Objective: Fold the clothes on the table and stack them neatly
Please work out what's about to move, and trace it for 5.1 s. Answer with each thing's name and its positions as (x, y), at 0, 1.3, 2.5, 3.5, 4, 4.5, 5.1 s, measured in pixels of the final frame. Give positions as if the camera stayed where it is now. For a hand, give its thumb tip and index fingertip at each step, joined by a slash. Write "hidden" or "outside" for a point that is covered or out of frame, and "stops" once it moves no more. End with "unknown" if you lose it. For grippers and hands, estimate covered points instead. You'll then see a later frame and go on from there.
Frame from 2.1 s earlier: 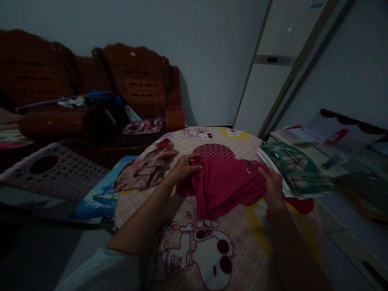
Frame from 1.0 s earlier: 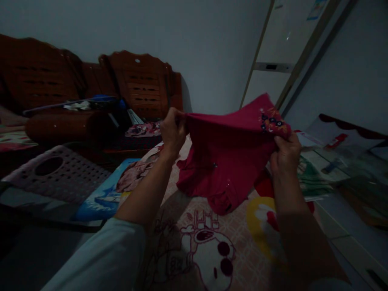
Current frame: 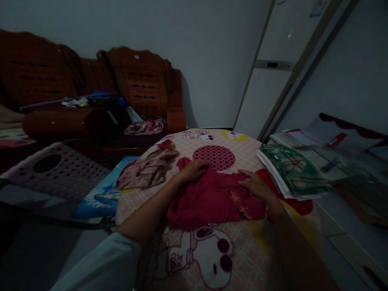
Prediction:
magenta T-shirt: (215, 198) (223, 204) (228, 191) (224, 197) (225, 197) (222, 177) (219, 167)
left hand: (202, 170)/(209, 165) (190, 166)/(194, 166) (165, 150)/(163, 150) (183, 163)/(184, 163) (177, 177)/(177, 172) unknown
right hand: (240, 181)/(238, 174) (246, 174)/(248, 172) unknown

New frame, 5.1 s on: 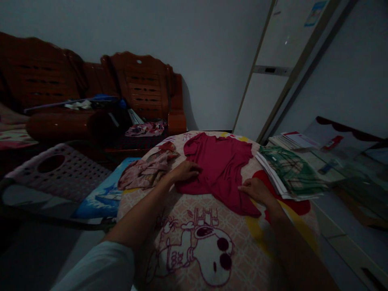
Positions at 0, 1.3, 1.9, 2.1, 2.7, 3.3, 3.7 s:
magenta T-shirt: (218, 168) (222, 181) (222, 179) (224, 179) (221, 180) (223, 180) (217, 181)
left hand: (196, 173)/(201, 171) (183, 163)/(184, 161) (182, 149)/(182, 142) (185, 154)/(187, 148) (175, 150)/(179, 147) (187, 156)/(192, 151) (205, 207)/(204, 204)
right hand: (240, 186)/(243, 191) (224, 191)/(223, 194) (218, 195)/(218, 199) (218, 195)/(218, 198) (215, 198)/(216, 202) (212, 220)/(212, 221) (257, 178)/(255, 174)

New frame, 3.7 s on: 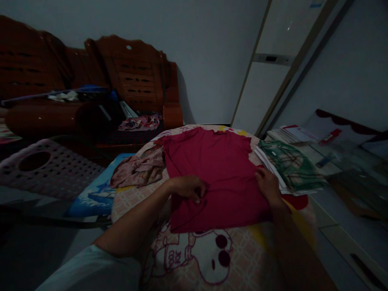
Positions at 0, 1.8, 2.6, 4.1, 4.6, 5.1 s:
magenta T-shirt: (215, 176) (214, 177) (218, 181) (216, 176) (210, 176) (207, 176)
left hand: (203, 205)/(202, 201) (177, 166)/(179, 164) (235, 167)/(239, 165) (171, 151)/(174, 151) (166, 142)/(169, 143) (163, 151)/(163, 147)
right hand: (256, 173)/(254, 169) (261, 184)/(266, 189) (279, 181)/(279, 176) (170, 227)/(168, 220) (155, 208)/(161, 215) (162, 230)/(158, 231)

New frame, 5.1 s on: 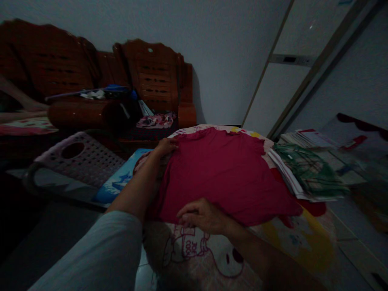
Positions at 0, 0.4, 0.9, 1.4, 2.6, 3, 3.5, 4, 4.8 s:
magenta T-shirt: (219, 175) (221, 170) (221, 172) (219, 172) (221, 173) (219, 174) (223, 172) (220, 176) (229, 176)
left hand: (179, 148)/(179, 144) (233, 184)/(233, 187) (236, 219)/(238, 218) (241, 224)/(241, 224) (242, 212)/(252, 215) (244, 234)/(261, 231) (227, 186)/(231, 185) (168, 176)/(160, 180) (192, 155)/(191, 154)
right hand: (181, 219)/(176, 220) (250, 186)/(249, 186) (254, 217)/(253, 218) (262, 221)/(255, 222) (279, 220)/(270, 219) (276, 218)/(268, 219) (245, 208)/(241, 208) (231, 208)/(226, 210) (201, 204)/(196, 196)

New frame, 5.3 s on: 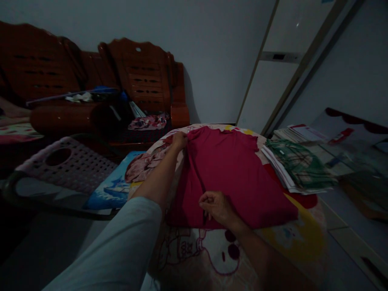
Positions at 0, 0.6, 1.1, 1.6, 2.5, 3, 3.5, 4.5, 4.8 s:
left hand: (187, 138)/(188, 139) (203, 144)/(209, 143) (209, 148)/(211, 137) (215, 151)/(212, 144) (231, 164)/(229, 155) (233, 166)/(237, 158) (257, 179)/(259, 171) unknown
right hand: (200, 204)/(200, 204) (218, 212)/(207, 198) (218, 212)/(207, 196) (209, 217)/(207, 197) (290, 201)/(290, 202) (300, 202)/(297, 202) (285, 193)/(284, 193) (259, 198)/(257, 198) (250, 199)/(247, 198)

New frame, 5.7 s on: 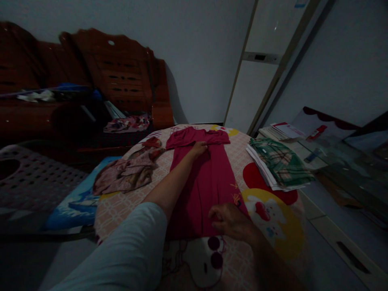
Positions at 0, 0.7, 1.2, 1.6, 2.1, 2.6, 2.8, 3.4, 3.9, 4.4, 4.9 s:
magenta T-shirt: (204, 181) (200, 181) (201, 180) (200, 181) (201, 180) (201, 180) (201, 180) (200, 175) (199, 159) (201, 159) (209, 193)
right hand: (216, 225)/(209, 222) (225, 222)/(222, 221) (224, 226)/(220, 230) (216, 231)/(219, 235) (214, 231)/(219, 239) (238, 233)/(223, 224) (235, 233)/(221, 224) (236, 213)/(227, 213) (226, 176)/(218, 172) (229, 185)/(225, 187) (247, 229)/(244, 232)

